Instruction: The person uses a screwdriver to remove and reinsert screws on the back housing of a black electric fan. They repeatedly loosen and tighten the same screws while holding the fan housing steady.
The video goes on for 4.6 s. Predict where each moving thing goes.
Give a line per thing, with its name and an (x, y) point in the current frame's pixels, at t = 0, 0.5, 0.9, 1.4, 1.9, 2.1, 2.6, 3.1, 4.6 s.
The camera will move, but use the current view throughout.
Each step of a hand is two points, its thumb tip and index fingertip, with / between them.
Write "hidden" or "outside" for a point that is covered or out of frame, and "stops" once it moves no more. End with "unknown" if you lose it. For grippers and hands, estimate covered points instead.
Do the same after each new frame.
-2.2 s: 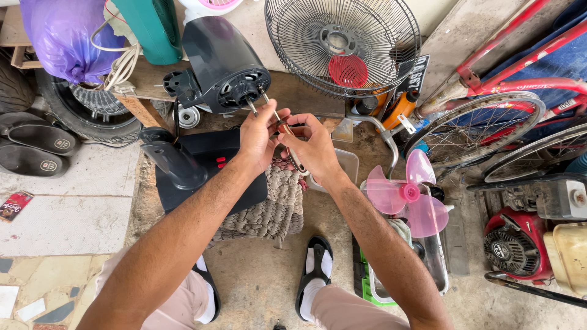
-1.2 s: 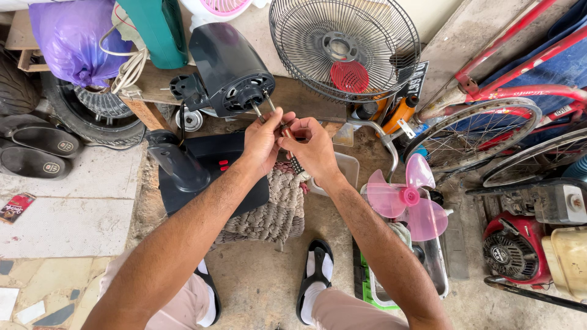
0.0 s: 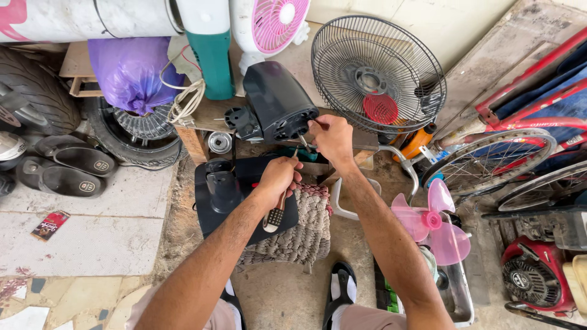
red-handled screwdriver: (283, 192) (291, 185) (292, 184) (292, 185) (292, 185) (293, 185) (293, 185) (292, 185) (307, 195)
small metal screw: (309, 123) (307, 125) (307, 124) (308, 125) (308, 125) (310, 124) (311, 126) (311, 122) (327, 146)
left hand: (295, 159)/(300, 168) (305, 147)/(309, 157) (306, 147)/(307, 155) (306, 148)/(308, 155) (307, 149)/(311, 156) (308, 148)/(311, 156) (308, 148)/(311, 156) (308, 147)/(311, 157) (330, 163)/(330, 171)
right hand: (310, 122)/(311, 124) (310, 124)/(308, 124) (312, 124)/(310, 127) (312, 126)/(306, 132) (312, 125)/(311, 129) (313, 122)/(309, 130) (313, 125)/(309, 128) (313, 120)/(308, 128) (336, 141)/(331, 143)

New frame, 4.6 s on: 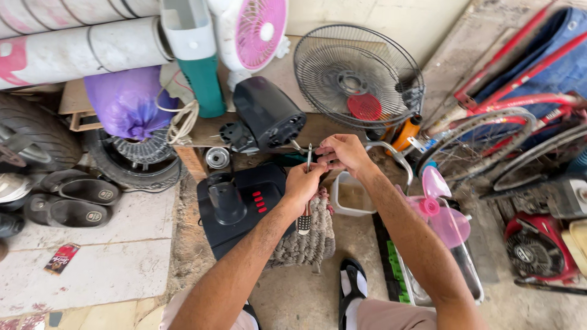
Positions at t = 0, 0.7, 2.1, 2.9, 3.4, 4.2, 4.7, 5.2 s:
red-handled screwdriver: (305, 197) (366, 225) (377, 236) (346, 178) (343, 166) (332, 147) (359, 147) (338, 153)
left hand: (323, 164)/(325, 171) (392, 206)/(389, 213) (397, 211)/(398, 226) (356, 149)/(364, 164) (299, 142)/(298, 155) (298, 141)/(308, 150) (280, 119)/(286, 128) (286, 115)/(295, 125)
right hand: (326, 143)/(322, 145) (405, 210)/(405, 213) (409, 243)/(406, 240) (346, 199)/(343, 190) (339, 181)/(335, 178) (332, 160)/(328, 160) (367, 160)/(359, 148) (344, 163)/(338, 143)

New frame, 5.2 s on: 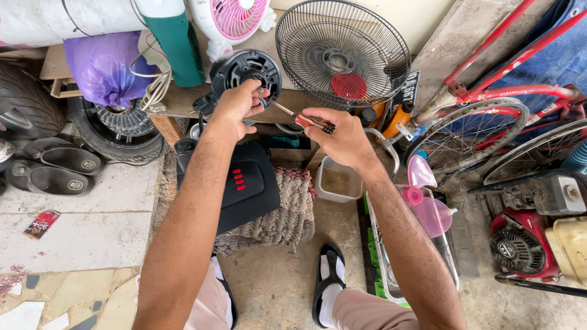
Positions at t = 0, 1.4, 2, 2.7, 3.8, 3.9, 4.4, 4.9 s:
black fan motor housing: (245, 81) (256, 85) (252, 83) (251, 83) (240, 81) (236, 79) (230, 78) (228, 80)
red-handled screwdriver: (304, 121) (301, 127) (292, 125) (290, 122) (261, 128) (256, 127) (257, 118) (262, 114)
left hand: (258, 82)/(267, 93) (280, 96)/(285, 106) (281, 102)/(285, 112) (271, 92)/(273, 101) (246, 85)/(248, 98) (241, 82)/(243, 96) (231, 85)/(234, 97) (230, 86)/(235, 96)
right hand: (308, 131)/(305, 111) (304, 132)/(306, 118) (303, 146)/(301, 122) (294, 136)/(300, 120) (238, 149)/(258, 123) (235, 150)/(260, 122) (259, 142)/(251, 124) (262, 128)/(273, 104)

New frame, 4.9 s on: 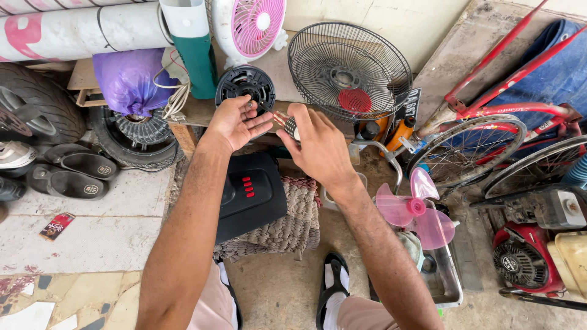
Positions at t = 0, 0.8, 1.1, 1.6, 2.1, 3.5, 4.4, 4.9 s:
black fan motor housing: (245, 92) (245, 92) (244, 92) (244, 94) (240, 94) (242, 102) (242, 104) (237, 106)
left hand: (248, 96)/(251, 105) (252, 96)/(254, 107) (251, 97)/(255, 107) (249, 98)/(252, 108) (246, 99)/(251, 109) (243, 110)/(245, 122) stops
right hand: (279, 133)/(291, 111) (271, 136)/(278, 113) (281, 133)/(277, 112) (265, 133)/(278, 114) (273, 122)/(281, 108) (272, 149)/(274, 128) (276, 141)/(283, 119) (274, 141)/(278, 121)

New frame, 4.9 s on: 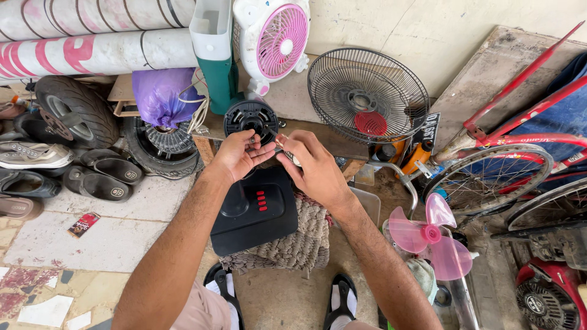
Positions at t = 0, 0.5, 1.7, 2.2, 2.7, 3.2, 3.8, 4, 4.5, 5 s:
red-handled screwdriver: (283, 148) (278, 145) (271, 144) (270, 146) (259, 142) (261, 141) (301, 123) (298, 125) (296, 121) (285, 115)
right hand: (279, 159)/(283, 140) (277, 157)/(279, 136) (286, 163)/(280, 145) (275, 158)/(282, 138) (268, 151)/(270, 138) (278, 156)/(273, 142) (311, 130)/(322, 129) (305, 133)/(316, 131) (300, 137)/(306, 129) (288, 124)/(291, 117)

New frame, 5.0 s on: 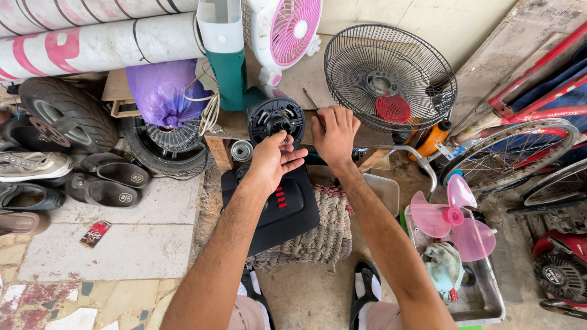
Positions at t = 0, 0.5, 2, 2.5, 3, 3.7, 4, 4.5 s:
black fan motor housing: (274, 119) (273, 120) (275, 121) (275, 120) (279, 122) (296, 121) (307, 115) (310, 115)
small metal screw: hidden (292, 127) (294, 126) (296, 126) (312, 129) (333, 133) (342, 134) (353, 136)
left hand: (282, 131)/(290, 141) (283, 131)/(289, 143) (287, 136)/(295, 148) (289, 136)/(295, 149) (300, 144)/(307, 155) (323, 150)/(330, 160) (329, 145)/(335, 155) (332, 144)/(339, 151)
right hand: (315, 120)/(320, 112) (297, 131)/(293, 122) (301, 132)/(297, 123) (299, 136)/(299, 122) (308, 144)/(307, 129) (334, 140)/(339, 134) (343, 139)/(348, 134) (354, 146)/(357, 141)

